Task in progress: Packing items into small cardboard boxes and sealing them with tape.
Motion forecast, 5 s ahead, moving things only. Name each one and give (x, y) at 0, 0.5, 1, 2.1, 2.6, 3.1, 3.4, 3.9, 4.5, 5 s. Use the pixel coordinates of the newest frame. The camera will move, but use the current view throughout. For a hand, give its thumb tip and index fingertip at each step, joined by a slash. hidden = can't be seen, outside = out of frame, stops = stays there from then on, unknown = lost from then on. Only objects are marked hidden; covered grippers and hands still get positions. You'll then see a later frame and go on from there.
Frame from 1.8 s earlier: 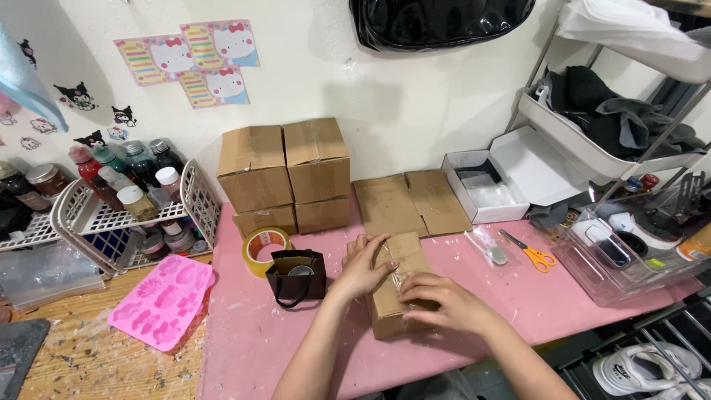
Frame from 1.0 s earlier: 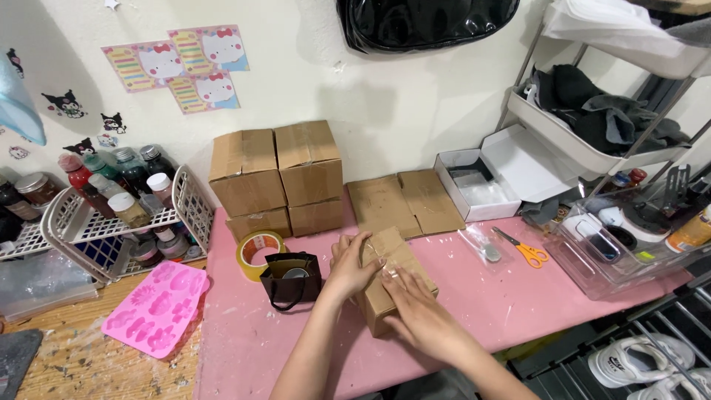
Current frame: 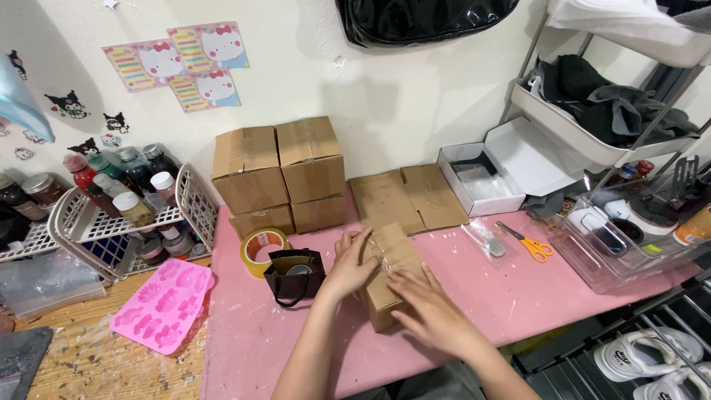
small taped cardboard box: (393, 276) (391, 281) (373, 282) (392, 205) (364, 174) stops
foldable cardboard box with old tape: (408, 200) (408, 200) (407, 199) (421, 160) (429, 160) (498, 171) (445, 229) (444, 251) stops
left hand: (377, 263)/(369, 231) (383, 273)/(388, 255) (393, 335)/(374, 271) (386, 230)/(393, 204) (362, 198)/(363, 171) (398, 239)/(385, 212) (383, 253)/(389, 245) (384, 265)/(380, 250) (394, 276)/(397, 265) (390, 269)/(391, 256)
right hand: (394, 315)/(389, 281) (426, 276)/(425, 258) (397, 240)/(397, 205) (458, 188)/(460, 178) (459, 188)/(462, 180) (528, 234)/(523, 226) (513, 269)/(532, 252) (510, 269)/(529, 245) (450, 264)/(489, 234) (467, 246)/(484, 234)

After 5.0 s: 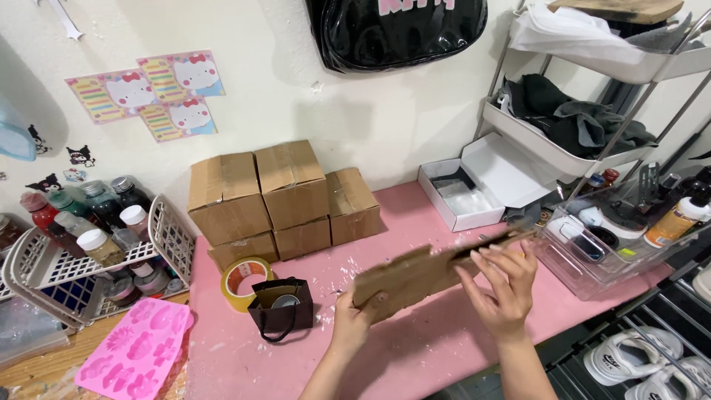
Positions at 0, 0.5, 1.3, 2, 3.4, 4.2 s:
foldable cardboard box with old tape: (438, 272) (425, 272) (414, 292) (420, 302) (411, 308) (405, 313)
left hand: (384, 296)/(383, 282) (382, 295)/(384, 282) (378, 296)/(356, 258) (410, 341)/(415, 309) (389, 306)/(348, 234) (379, 293)/(374, 292)
right hand: (458, 268)/(475, 256) (448, 279)/(452, 270) (465, 317)/(457, 298) (462, 323)/(463, 320) (442, 311)/(441, 303) (429, 303)/(441, 287)

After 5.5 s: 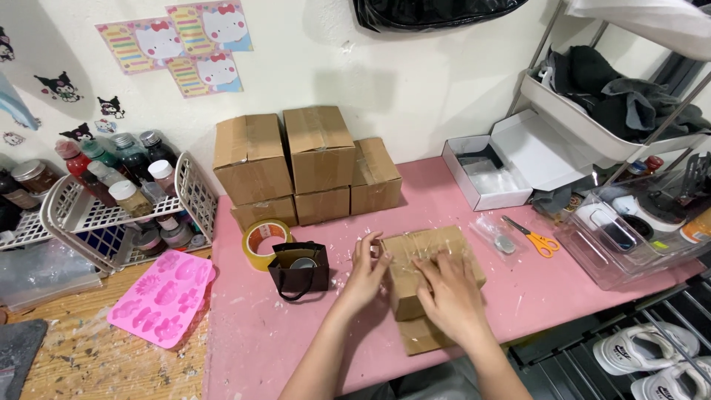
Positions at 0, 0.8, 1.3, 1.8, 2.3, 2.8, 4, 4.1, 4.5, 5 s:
foldable cardboard box with old tape: (431, 278) (430, 268) (430, 268) (434, 268) (434, 265) (431, 265) (442, 258) (438, 254) (438, 264) (447, 269)
left hand: (390, 253)/(380, 233) (437, 304)/(432, 289) (439, 305)/(431, 294) (439, 303)/(437, 291) (438, 299)/(443, 285) (438, 296)/(441, 279) (381, 256)/(390, 260) (380, 255)/(388, 262) (390, 263)/(382, 244) (434, 300)/(414, 279)
right hand: (421, 283)/(420, 258) (431, 273)/(428, 265) (429, 282)/(436, 282) (429, 264)/(436, 263) (425, 220)/(426, 214) (422, 224)/(420, 215) (512, 281)/(486, 254) (503, 275)/(485, 257) (485, 276)/(481, 240) (492, 256)/(493, 233)

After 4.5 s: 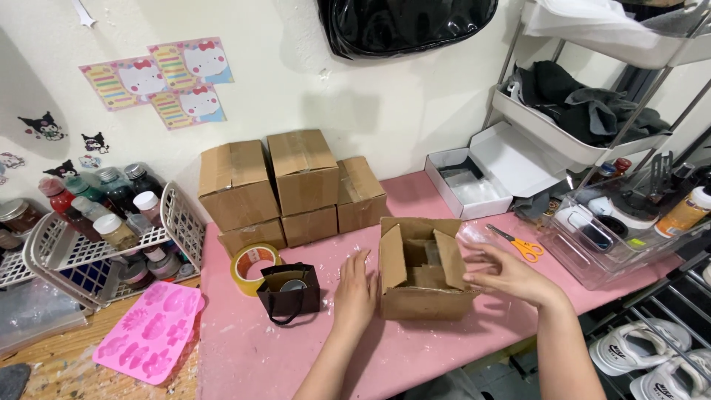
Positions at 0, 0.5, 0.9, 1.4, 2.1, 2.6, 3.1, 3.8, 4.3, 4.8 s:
small black gift bag with a jar: (289, 292) (289, 292) (289, 292) (289, 292) (289, 292) (289, 292) (285, 291) (413, 249) (392, 258) (395, 256)
left hand: (377, 275)/(368, 257) (420, 307)/(400, 288) (428, 334)/(389, 281) (414, 331)/(402, 311) (403, 310)/(385, 295) (402, 311)/(391, 294) (395, 306)/(398, 294) (401, 308)/(372, 270) (396, 308)/(390, 271) (400, 303)/(398, 271)
right hand: (468, 280)/(463, 246) (473, 260)/(474, 238) (463, 268)/(478, 204) (443, 246)/(422, 220) (428, 231)/(435, 237) (420, 239)/(419, 227) (301, 296)/(290, 264) (417, 260)/(428, 252) (403, 294)/(412, 264) (472, 251)/(490, 227)

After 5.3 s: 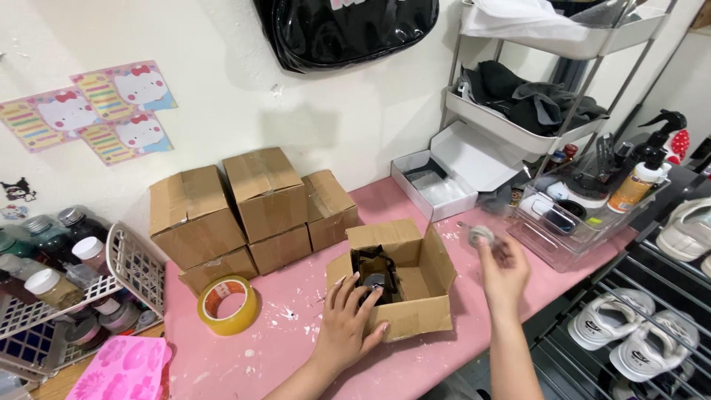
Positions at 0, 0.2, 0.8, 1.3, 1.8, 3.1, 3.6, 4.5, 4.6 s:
small black gift bag with a jar: (374, 274) (372, 274) (372, 275) (381, 276) (388, 280) (376, 283) stops
clear plastic packet with a small round tin: (481, 237) (463, 248) (408, 273) (411, 273) (415, 282) stops
left hand: (385, 323)/(377, 289) (385, 323)/(376, 289) (388, 324)/(377, 286) (386, 273)/(365, 254) (379, 274)/(372, 249) (347, 268)/(324, 240) (358, 260)/(322, 228) (380, 285)/(377, 262) (381, 279)/(376, 249)
right hand: (479, 243)/(488, 231) (466, 254)/(487, 238) (405, 277)/(412, 266) (411, 280)/(409, 262) (425, 274)/(424, 261) (393, 275)/(400, 275) (456, 250)/(461, 238) (418, 300)/(409, 275) (415, 306)/(408, 277)

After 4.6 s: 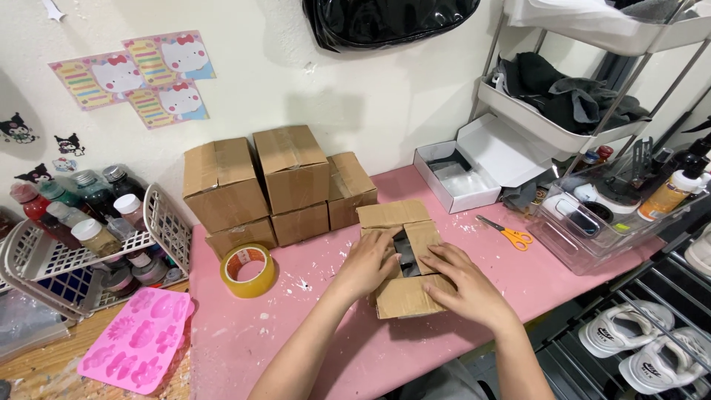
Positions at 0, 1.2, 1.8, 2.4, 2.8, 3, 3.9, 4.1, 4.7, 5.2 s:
foldable cardboard box with old tape: (404, 261) (417, 252) (414, 257) (412, 258) (404, 263) (403, 263) (405, 263) (406, 267) stops
left hand: (397, 259)/(396, 230) (396, 266)/(369, 222) (399, 266)/(370, 224) (398, 266)/(367, 222) (380, 256)/(376, 234) (380, 257)/(376, 234) (385, 248)/(358, 201) (378, 248)/(381, 228) (387, 254)/(390, 237) (397, 249)/(394, 240)
right hand: (428, 287)/(425, 260) (457, 251)/(483, 231) (467, 271)/(461, 248) (457, 264)/(485, 231) (437, 274)/(432, 256) (434, 278)/(428, 262) (431, 268)/(438, 258) (428, 266)/(448, 236) (428, 268)/(438, 241) (431, 275)/(440, 258)

